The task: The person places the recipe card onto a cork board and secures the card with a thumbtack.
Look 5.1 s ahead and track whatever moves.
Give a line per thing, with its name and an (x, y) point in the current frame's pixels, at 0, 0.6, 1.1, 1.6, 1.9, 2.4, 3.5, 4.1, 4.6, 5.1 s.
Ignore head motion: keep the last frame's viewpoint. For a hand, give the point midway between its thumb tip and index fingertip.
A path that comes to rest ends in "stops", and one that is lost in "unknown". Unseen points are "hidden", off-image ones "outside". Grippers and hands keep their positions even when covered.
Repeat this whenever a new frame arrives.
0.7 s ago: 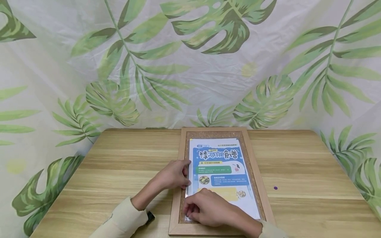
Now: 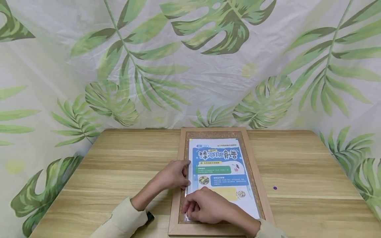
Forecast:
right hand: (180, 212) (181, 212) (181, 211) (184, 209) (201, 198) (232, 184) (261, 183) (264, 188) stops

